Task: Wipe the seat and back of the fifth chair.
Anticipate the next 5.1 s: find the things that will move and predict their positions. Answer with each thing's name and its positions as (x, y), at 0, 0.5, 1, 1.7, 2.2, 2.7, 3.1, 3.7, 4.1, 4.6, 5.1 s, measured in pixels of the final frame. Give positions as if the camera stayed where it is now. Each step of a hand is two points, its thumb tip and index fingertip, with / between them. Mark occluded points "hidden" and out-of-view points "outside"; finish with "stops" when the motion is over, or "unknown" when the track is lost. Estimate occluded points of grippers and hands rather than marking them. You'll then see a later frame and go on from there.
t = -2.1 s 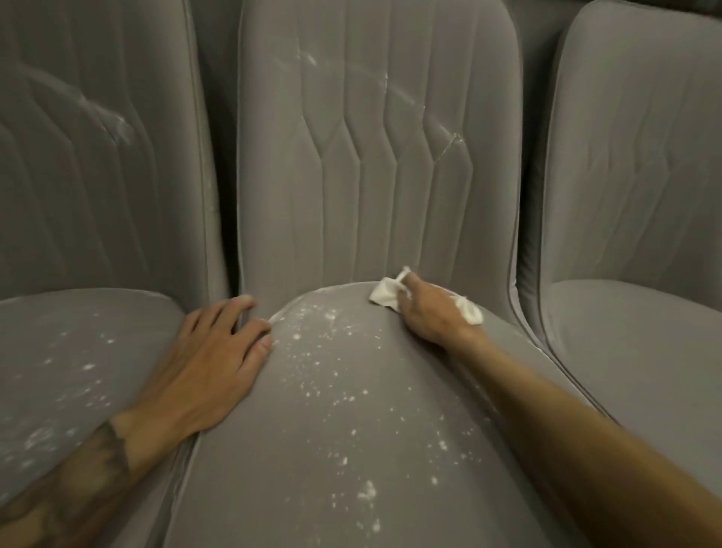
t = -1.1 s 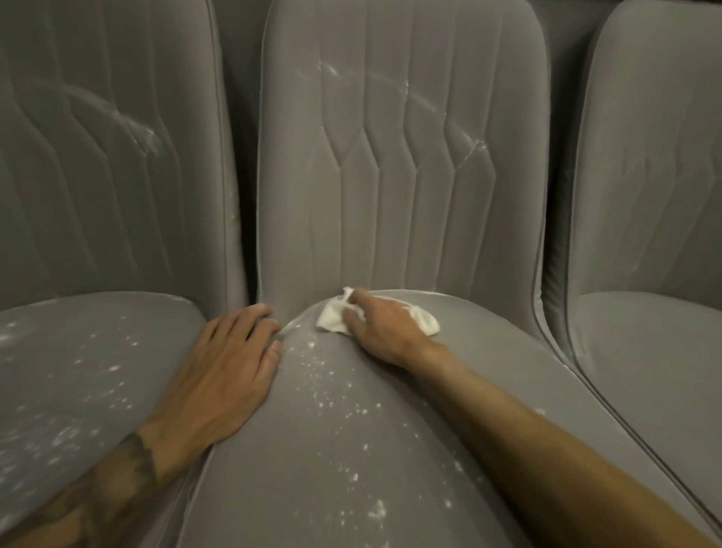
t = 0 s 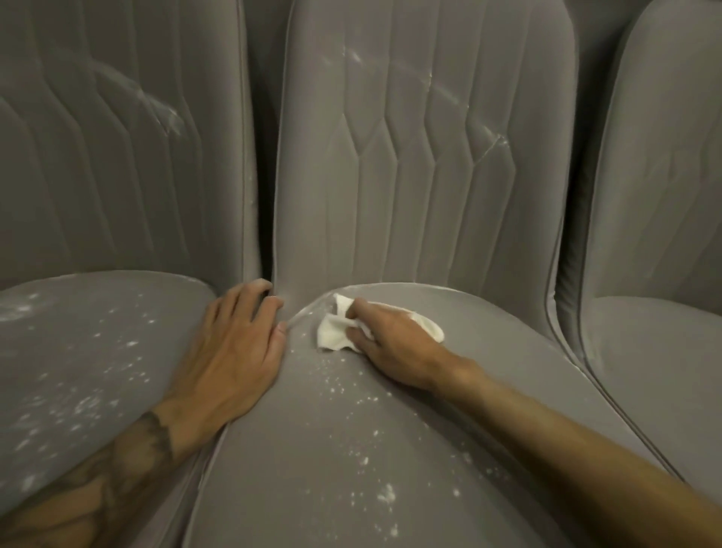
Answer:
white cleaning cloth: (342, 328) (313, 327) (325, 311) (281, 374) (298, 355) (321, 322) (326, 330) (311, 347) (334, 327) (363, 350) (410, 362)
left hand: (276, 327)/(276, 313) (263, 327)/(261, 310) (250, 330)/(256, 311) (246, 337)/(254, 318) (256, 323)/(256, 318) (259, 324)/(257, 322) (257, 320)/(258, 322) (262, 325)/(255, 325) stops
right hand: (351, 325)/(354, 319) (322, 325)/(324, 317) (333, 313)/(335, 303) (282, 377)/(282, 364) (308, 357)/(306, 343) (333, 324)/(334, 313) (337, 333)/(337, 321) (313, 347)/(319, 339) (339, 330)/(347, 322) (371, 354)/(375, 342) (422, 368)/(422, 355)

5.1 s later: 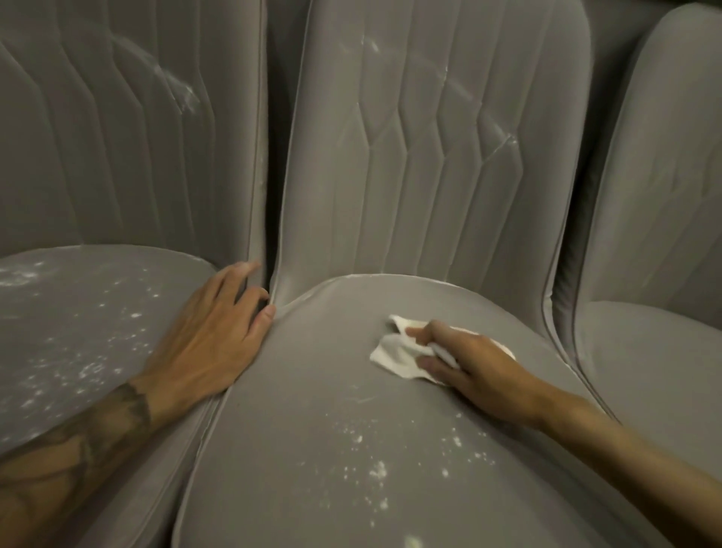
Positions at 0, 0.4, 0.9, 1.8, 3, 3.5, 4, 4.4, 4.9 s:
white cleaning cloth: (408, 350) (427, 344) (449, 358) (478, 380) (521, 362) (514, 343) (484, 394) (442, 393) (393, 414)
right hand: (420, 356)/(421, 345) (439, 352)/(438, 342) (462, 366)/(458, 356) (496, 388)/(493, 380) (538, 372)/(532, 364) (525, 346)/(523, 346) (502, 404)/(503, 393) (460, 400)/(461, 389) (411, 419)/(408, 405)

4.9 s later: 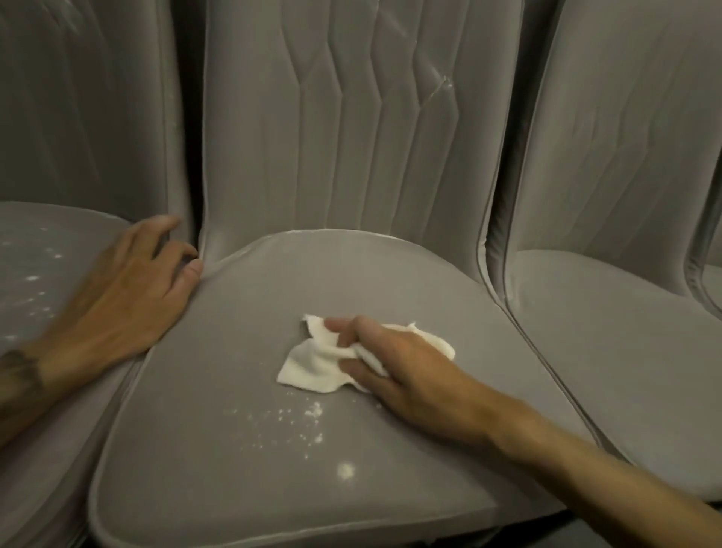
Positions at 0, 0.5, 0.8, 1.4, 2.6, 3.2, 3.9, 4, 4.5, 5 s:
white cleaning cloth: (327, 357) (297, 342) (278, 298) (199, 354) (155, 380) (170, 386) (183, 405) (183, 445) (241, 388) (317, 332)
left hand: (196, 264)/(191, 259) (195, 263)/(188, 259) (194, 264)/(188, 261) (186, 260)/(184, 258) (154, 275)/(169, 248) (155, 274)/(167, 250) (156, 274)/(170, 251) (155, 275)/(169, 252) (157, 276)/(170, 250) (172, 281)/(172, 256)
right hand: (345, 360)/(343, 348) (312, 340)/(313, 329) (287, 300)/(287, 289) (213, 353)/(220, 341) (170, 375)/(167, 360) (188, 375)/(176, 359) (205, 397)/(191, 377) (205, 437)/(181, 414) (270, 382)/(249, 367) (335, 333)/(331, 324)

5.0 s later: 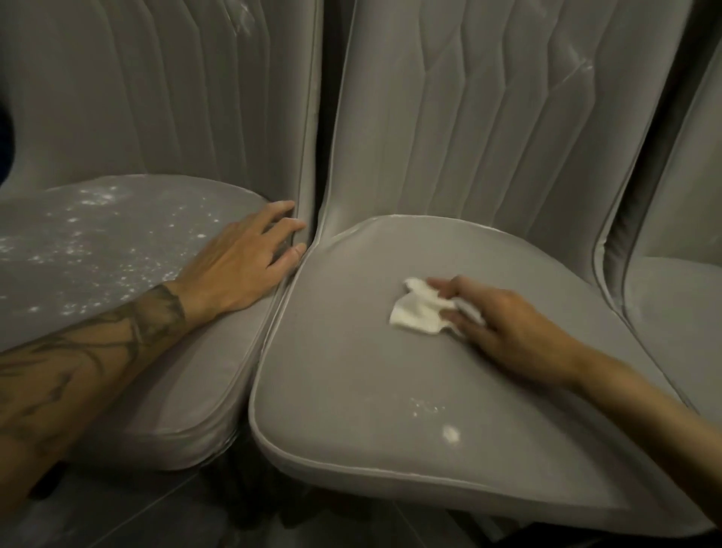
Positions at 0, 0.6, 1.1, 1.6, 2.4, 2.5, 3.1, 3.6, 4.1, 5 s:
white cleaning cloth: (425, 308) (440, 310) (470, 329) (519, 388) (495, 388) (405, 396) (352, 408) (287, 372) (257, 389) (543, 433)
left hand: (304, 249)/(301, 228) (325, 260)/(316, 242) (322, 258)/(312, 244) (325, 258)/(312, 245) (327, 260)/(313, 245) (327, 260)/(312, 247) (321, 254)/(308, 240) (301, 255)/(298, 242) stops
right hand: (444, 312)/(439, 304) (455, 313)/(449, 301) (487, 335)/(479, 321) (535, 400)/(532, 389) (505, 403)/(501, 383) (419, 408)/(412, 387) (371, 411)/(357, 380) (303, 363)/(293, 342) (275, 379)/(267, 364) (557, 452)/(555, 434)

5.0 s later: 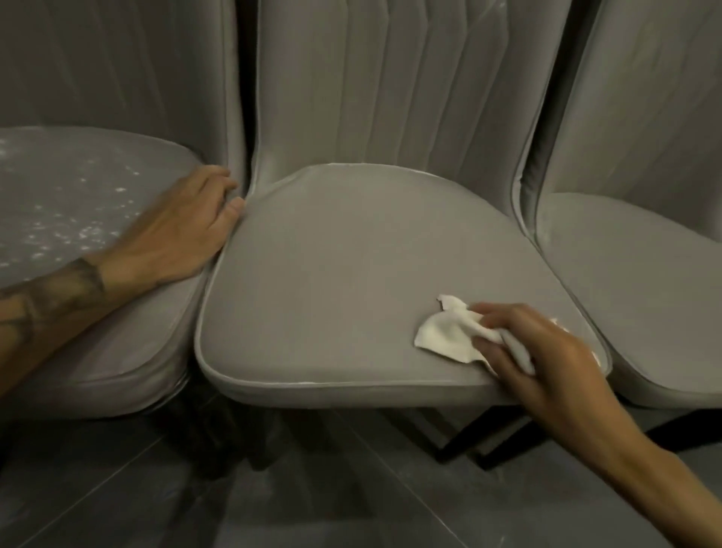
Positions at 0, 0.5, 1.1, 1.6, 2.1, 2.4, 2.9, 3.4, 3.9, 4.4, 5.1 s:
white cleaning cloth: (460, 332) (513, 299) (236, 189) (234, 241) (227, 219) (202, 295) (193, 284) (180, 343) (264, 375) (324, 381) (509, 359)
left hand: (238, 202)/(226, 193) (239, 198)/(229, 193) (194, 199)/(209, 187) (189, 206)/(204, 180) (196, 206)/(204, 181) (191, 200)/(206, 186) (219, 199)/(211, 188) (243, 216)/(237, 187) (242, 219)/(239, 190) (238, 217)/(250, 191) (238, 219)/(244, 192)
right hand: (471, 344)/(469, 331) (527, 308)/(520, 298) (243, 189)/(253, 192) (234, 244)/(241, 241) (229, 217)/(239, 215) (197, 293)/(207, 287) (194, 281)/(203, 274) (173, 343)/(191, 337) (270, 383)/(270, 374) (329, 397)/(326, 383) (514, 361)/(514, 359)

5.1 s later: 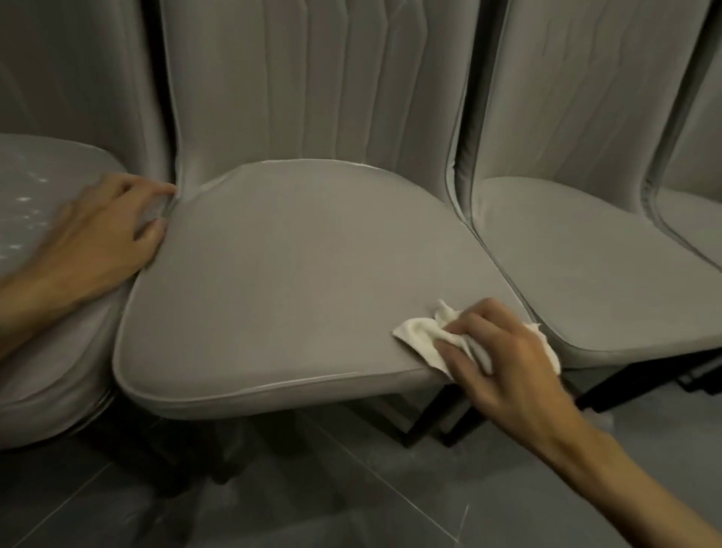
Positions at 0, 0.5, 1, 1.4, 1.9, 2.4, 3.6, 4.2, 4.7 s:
white cleaning cloth: (440, 338) (474, 312) (486, 282) (433, 210) (389, 173) (402, 181) (304, 159) (312, 156) (254, 159)
left hand: (164, 222)/(169, 193) (156, 228)/(163, 197) (160, 237)/(167, 214) (152, 232)/(167, 198) (184, 189)/(181, 171) (169, 170)/(163, 148) (173, 175)/(169, 149) stops
right hand: (443, 339)/(445, 338) (476, 312)/(481, 315) (488, 281)/(492, 283) (442, 204)/(446, 211) (405, 176)/(398, 184) (362, 162)/(363, 162) (266, 158)/(268, 160) (288, 156)/(289, 157) (256, 161)/(254, 161)

